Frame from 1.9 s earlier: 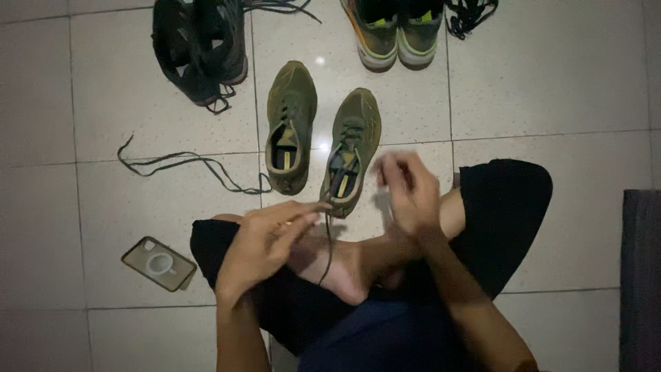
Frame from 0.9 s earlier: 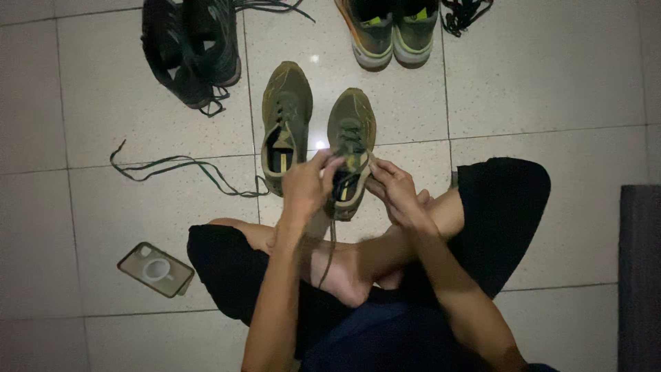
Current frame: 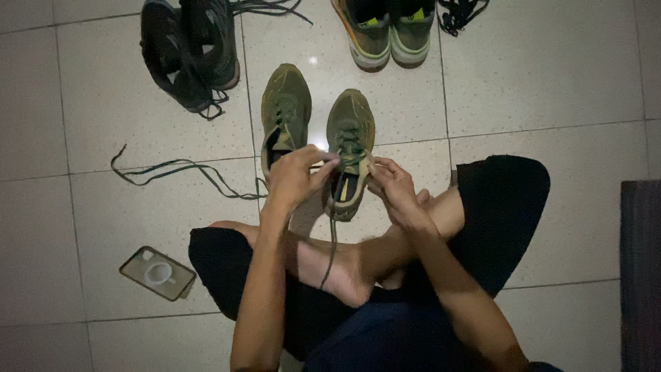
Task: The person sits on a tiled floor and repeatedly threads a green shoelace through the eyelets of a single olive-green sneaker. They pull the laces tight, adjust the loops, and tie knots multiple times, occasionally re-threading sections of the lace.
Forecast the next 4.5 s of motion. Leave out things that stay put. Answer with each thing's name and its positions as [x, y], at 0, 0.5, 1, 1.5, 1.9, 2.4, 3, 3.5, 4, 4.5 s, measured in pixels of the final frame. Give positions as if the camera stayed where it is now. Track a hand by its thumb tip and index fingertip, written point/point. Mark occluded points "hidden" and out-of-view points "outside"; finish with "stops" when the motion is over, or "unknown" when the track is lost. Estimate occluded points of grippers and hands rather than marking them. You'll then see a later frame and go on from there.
green shoelace: [342, 167] [316, 165] [326, 192] [332, 172] [334, 163] [343, 152] [342, 151] [343, 147] [343, 147] [344, 141]
left hand: [332, 160]/[332, 155] [216, 139]/[219, 133] [293, 231]/[300, 209] [353, 241]/[373, 225] [323, 181]/[321, 172] [353, 169]/[349, 162] [354, 165]/[350, 159] [357, 163]/[353, 157] [361, 168]/[358, 158] [353, 164]/[354, 156]
right hand: [372, 167]/[369, 161] [324, 203]/[319, 184] [326, 291]/[316, 279] [402, 229]/[387, 227] [350, 171]/[363, 153] [372, 165]/[367, 159] stops

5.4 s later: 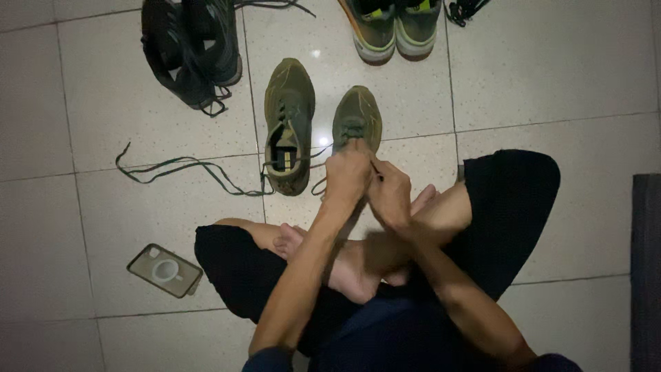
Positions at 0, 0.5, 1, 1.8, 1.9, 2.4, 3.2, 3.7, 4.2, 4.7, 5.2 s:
olive-green sneaker: [356, 139] [356, 145] [353, 148] [354, 144] [354, 145] [350, 141] [394, 102] [420, 117] [420, 115] [389, 129] [386, 146]
green shoelace: [351, 133] [354, 143] [352, 145] [351, 142] [350, 142] [340, 139] [348, 147] [361, 154] [359, 157] [351, 151] [357, 145]
left hand: [364, 160]/[361, 153] [366, 164]/[365, 161] [370, 165]/[366, 164] [362, 167]/[364, 160] [362, 165]/[364, 159] [350, 162]/[349, 156] [357, 196]/[361, 182] [364, 209]/[368, 191] [367, 210]/[372, 194] [366, 199]/[367, 185] [370, 182]/[369, 169]
right hand: [370, 167]/[371, 154] [384, 161]/[381, 155] [384, 161]/[379, 153] [379, 165]/[377, 153] [376, 168]/[374, 155] [358, 170]/[360, 154] [379, 213]/[387, 180] [398, 227]/[397, 199] [398, 227]/[397, 205] [394, 219]/[388, 186] [390, 201]/[395, 169]

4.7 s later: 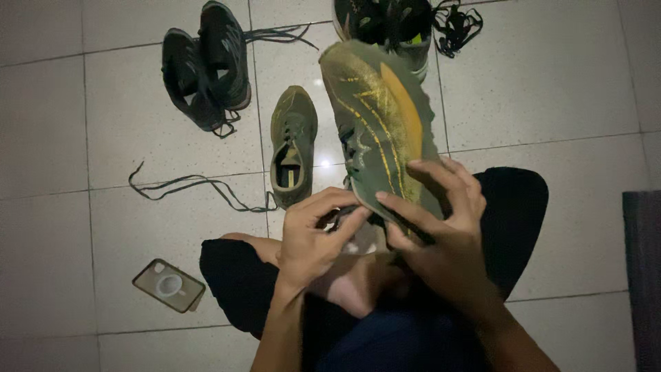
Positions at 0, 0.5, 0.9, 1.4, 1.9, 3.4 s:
olive-green sneaker: [384, 145] [383, 161] [383, 160] [381, 168] [361, 171] [362, 180]
green shoelace: [349, 165] [356, 161] [355, 161] [353, 168] [347, 155] [396, 184]
left hand: [364, 212]/[365, 198] [368, 196]/[368, 183] [369, 195]/[365, 182] [368, 199]/[366, 189] [372, 175]/[364, 164] [362, 192]/[354, 173]
right hand: [392, 231]/[385, 198] [388, 214]/[392, 183] [387, 215]/[391, 183] [380, 219]/[382, 185] [387, 179]/[383, 175] [552, 151]/[553, 147]

